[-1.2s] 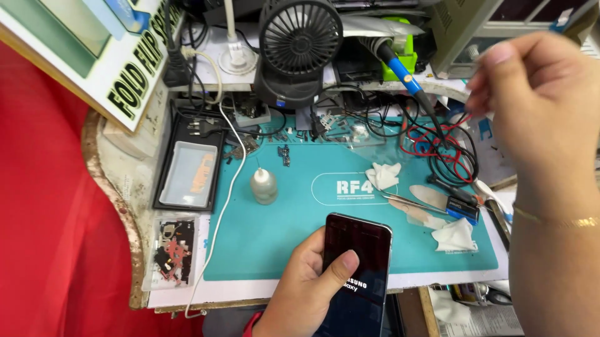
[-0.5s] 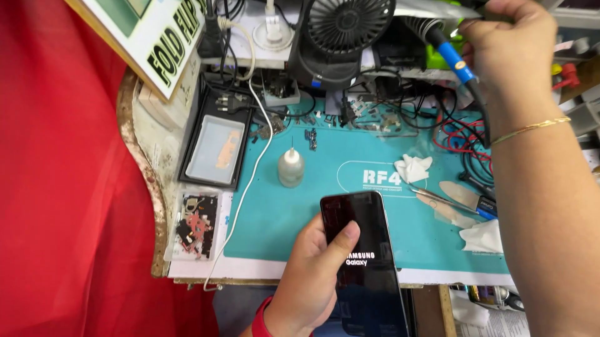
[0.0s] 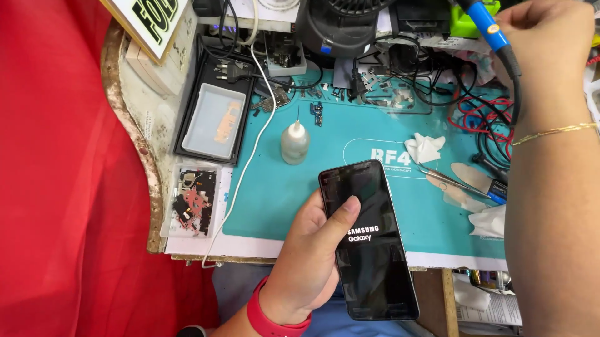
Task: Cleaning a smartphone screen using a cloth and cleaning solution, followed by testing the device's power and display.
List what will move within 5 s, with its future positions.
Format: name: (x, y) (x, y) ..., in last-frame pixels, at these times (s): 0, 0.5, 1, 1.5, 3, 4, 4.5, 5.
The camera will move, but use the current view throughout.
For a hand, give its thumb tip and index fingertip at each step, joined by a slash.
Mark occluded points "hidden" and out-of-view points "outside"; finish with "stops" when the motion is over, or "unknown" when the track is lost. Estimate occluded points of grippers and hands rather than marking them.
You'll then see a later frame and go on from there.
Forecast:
black Samsung Galaxy smartphone: (367, 238) (358, 218) (364, 222) (364, 222) (401, 209) (395, 223) (386, 230) (365, 219)
left hand: (356, 199)/(367, 174) (357, 184)/(362, 164) (366, 187)/(371, 171) (366, 188)/(371, 171) (428, 251)/(407, 188) (434, 263)/(391, 202) (392, 218)/(393, 201) (370, 202)/(365, 167)
right hand: (498, 27)/(494, 27) (443, 263)/(434, 218) (410, 273)/(409, 199) (412, 272)/(405, 204) (440, 260)/(431, 278) (445, 256)/(433, 245) (421, 231)/(412, 233) (527, 8)/outside

